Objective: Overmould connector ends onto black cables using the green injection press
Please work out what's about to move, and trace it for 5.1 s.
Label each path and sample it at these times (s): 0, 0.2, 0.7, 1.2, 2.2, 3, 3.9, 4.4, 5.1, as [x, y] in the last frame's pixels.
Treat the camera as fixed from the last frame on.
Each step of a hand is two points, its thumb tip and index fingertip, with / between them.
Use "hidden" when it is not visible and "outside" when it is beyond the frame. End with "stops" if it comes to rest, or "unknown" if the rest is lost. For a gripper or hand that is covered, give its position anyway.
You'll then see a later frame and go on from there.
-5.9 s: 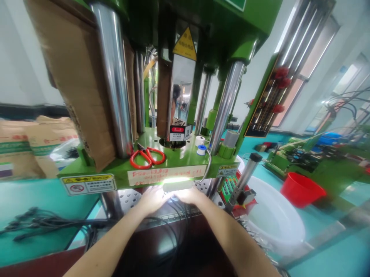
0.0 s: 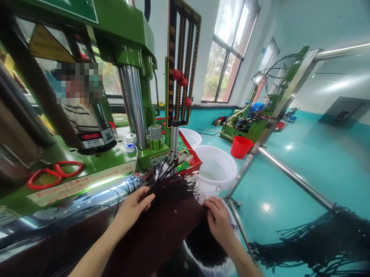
metal connector jig bar: hidden hidden hidden hidden [145, 181] [157, 191] [162, 193] [161, 194] [161, 197]
bunch of black cables with connectors: [157, 181] [160, 181] [172, 209] [156, 248] [151, 221] [152, 223] [161, 222] [163, 218] [148, 223]
left hand: [154, 194]/[151, 200] [157, 196]/[151, 202] [154, 246]/[158, 233] unknown
right hand: [210, 210]/[203, 204] [195, 208]/[190, 199] [173, 192]/[162, 196] [141, 263]/[131, 257] [154, 183]/[149, 179] [174, 205]/[172, 206] [173, 204]/[168, 201] stops

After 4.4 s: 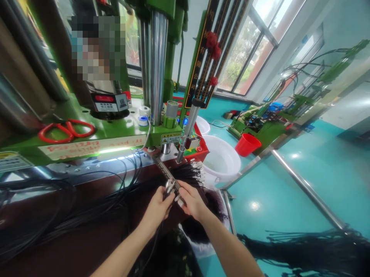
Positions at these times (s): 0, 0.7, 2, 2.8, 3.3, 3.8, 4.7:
metal connector jig bar: [168, 175] [167, 177] [163, 180] [166, 178] [159, 184] [164, 179] [159, 185]
bunch of black cables with connectors: [167, 198] [153, 200] [161, 207] [160, 210] stops
left hand: [175, 192]/[171, 193] [162, 185]/[161, 191] [165, 187]/[160, 199] [144, 182]/[150, 188] [155, 188]/[150, 194] [140, 181]/[144, 186] [150, 183]/[147, 197]
right hand: [179, 188]/[175, 182] [178, 189]/[173, 183] [178, 191]/[171, 187] [179, 190]/[174, 184] [176, 194]/[169, 188] [179, 192]/[172, 186] [177, 198]/[169, 191]

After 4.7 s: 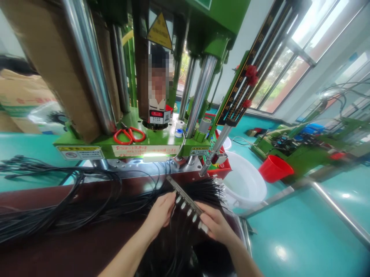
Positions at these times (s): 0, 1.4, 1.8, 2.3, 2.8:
metal connector jig bar: [185, 196] [169, 179] [172, 179] [174, 179] hidden
bunch of black cables with connectors: [181, 223] [172, 198] [174, 200] [176, 199] [178, 202]
bunch of black cables with connectors: [155, 175] [155, 175] [155, 175] [155, 175] [148, 187]
left hand: [178, 192]/[173, 205] [140, 182]/[142, 183] [154, 177]/[153, 175] [146, 196]/[152, 196] [143, 215]/[150, 212]
right hand: [201, 214]/[193, 204] [191, 174]/[186, 172] [192, 175]/[186, 173] [190, 174]/[184, 173] [152, 185]/[147, 179]

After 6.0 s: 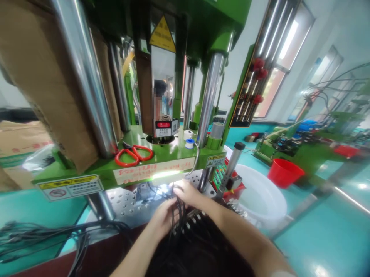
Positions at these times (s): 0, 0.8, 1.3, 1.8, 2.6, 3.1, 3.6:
metal connector jig bar: [161, 198] [169, 196] [167, 196] [165, 197] [164, 196] [165, 209] [166, 210]
bunch of black cables with connectors: [175, 212] [178, 210] [175, 205] [183, 210] outside [94, 242] [111, 246]
left hand: [179, 199]/[181, 197] [179, 197]/[181, 195] [177, 192]/[178, 185] [181, 194]/[189, 192] [119, 271]/outside [67, 223]/[64, 235] [126, 241]/[120, 262]
right hand: [176, 189]/[170, 188] [186, 184]/[183, 181] unknown

